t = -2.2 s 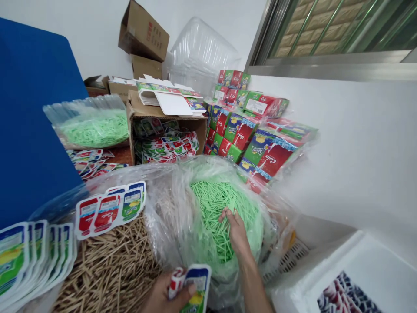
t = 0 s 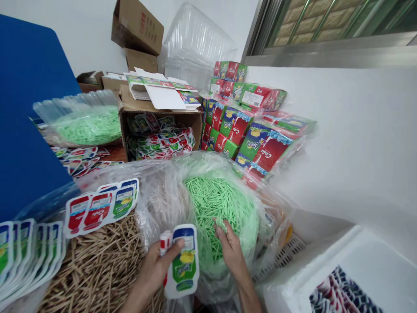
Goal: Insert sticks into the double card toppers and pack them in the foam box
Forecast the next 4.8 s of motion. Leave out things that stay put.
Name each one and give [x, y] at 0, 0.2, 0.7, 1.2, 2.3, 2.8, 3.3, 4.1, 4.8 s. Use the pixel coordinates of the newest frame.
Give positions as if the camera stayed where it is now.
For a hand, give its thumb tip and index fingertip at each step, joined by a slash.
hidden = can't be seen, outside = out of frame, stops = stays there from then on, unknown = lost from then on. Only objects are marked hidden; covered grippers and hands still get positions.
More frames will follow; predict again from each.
red and green double card pouch: [177, 261] [152, 268] [132, 286] [134, 285] outside outside [147, 311] outside outside
bunch of green sticks: [222, 227] [220, 228] [219, 226] [209, 236] [157, 289] [156, 272] [152, 273] [149, 273] [151, 278]
left hand: [183, 239]/[181, 245] [157, 249]/[154, 247] [137, 268]/[134, 266] [139, 266]/[134, 265] [113, 311]/outside outside outside outside outside
right hand: [217, 226]/[216, 219] [216, 232]/[213, 223] [214, 227]/[215, 227] [201, 239]/[199, 231] [153, 294]/[144, 288] [150, 268]/[146, 270] [145, 263]/[145, 270] [142, 259]/[146, 267] [141, 266]/[142, 275]

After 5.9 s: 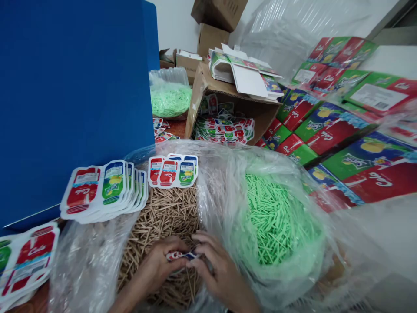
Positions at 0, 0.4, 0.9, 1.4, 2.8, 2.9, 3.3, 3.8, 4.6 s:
red and green double card pouch: [183, 256] [183, 253] [129, 234] [91, 200] [101, 186] stops
red and green double card pouch: [178, 172] [178, 172] [178, 172] [178, 172] [177, 174] [177, 174] [188, 197] [136, 287] [130, 283]
left hand: [187, 259]/[189, 258] [180, 245]/[183, 238] [92, 238]/[106, 226] [53, 193]/[63, 195] [169, 165]/[165, 160] [168, 164]/[165, 159] [170, 193]/[164, 200] [127, 281]/[123, 284] [115, 282]/[116, 273]
right hand: [201, 261]/[193, 256] [190, 254]/[185, 241] [135, 233]/[137, 224] [103, 195]/[103, 188] [181, 236]/[174, 234] [182, 237]/[175, 234] [214, 223]/[218, 203] [193, 269]/[184, 265] [214, 269]/[198, 260]

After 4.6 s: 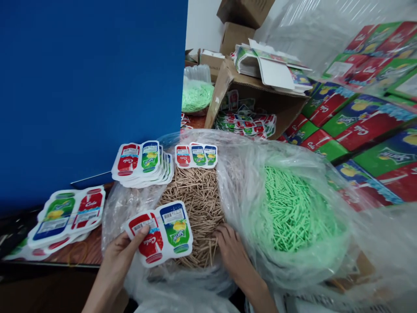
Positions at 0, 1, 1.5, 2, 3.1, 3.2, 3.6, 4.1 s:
red and green double card pouch: [160, 234] [210, 259] [223, 246] [221, 245] [188, 217] [193, 219] [195, 214] [192, 216]
left hand: [151, 227]/[150, 225] [204, 236]/[210, 244] [216, 222]/[224, 224] [209, 226]/[217, 229] [188, 209]/[181, 211] [192, 206]/[185, 209] [195, 202]/[190, 205] [192, 205]/[187, 207]
right hand: [228, 244]/[213, 234] [210, 232]/[203, 234] unknown

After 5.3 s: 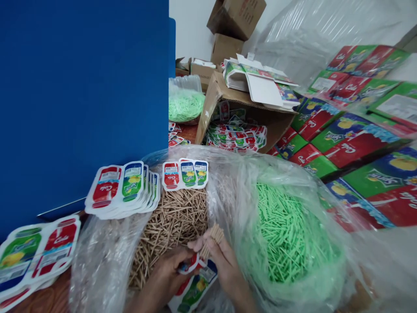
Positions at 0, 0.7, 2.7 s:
red and green double card pouch: [192, 280] [190, 264] [185, 261]
bunch of brown sticks: [211, 243] [206, 250] hidden
left hand: [197, 267]/[196, 269] [191, 255]/[202, 255] [159, 257]/[174, 247]
right hand: [211, 237]/[201, 243] [202, 252]/[191, 241] [210, 274]/[208, 248]

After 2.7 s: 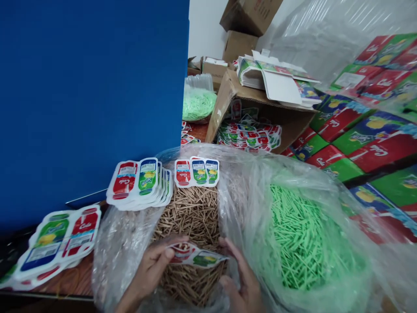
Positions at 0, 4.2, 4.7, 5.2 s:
red and green double card pouch: [197, 256] hidden hidden [298, 306]
right hand: [220, 270]/[219, 245] [315, 234]/[307, 232] [312, 224]/[308, 226] [305, 235]/[290, 231]

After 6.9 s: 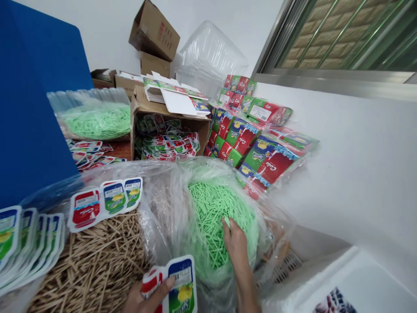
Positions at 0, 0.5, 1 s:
red and green double card pouch: hidden [208, 294] [140, 296]
bunch of green sticks: [227, 224] [208, 247] [194, 260]
right hand: [224, 218]/[223, 225] [209, 227]/[205, 229] [188, 261]/[178, 265]

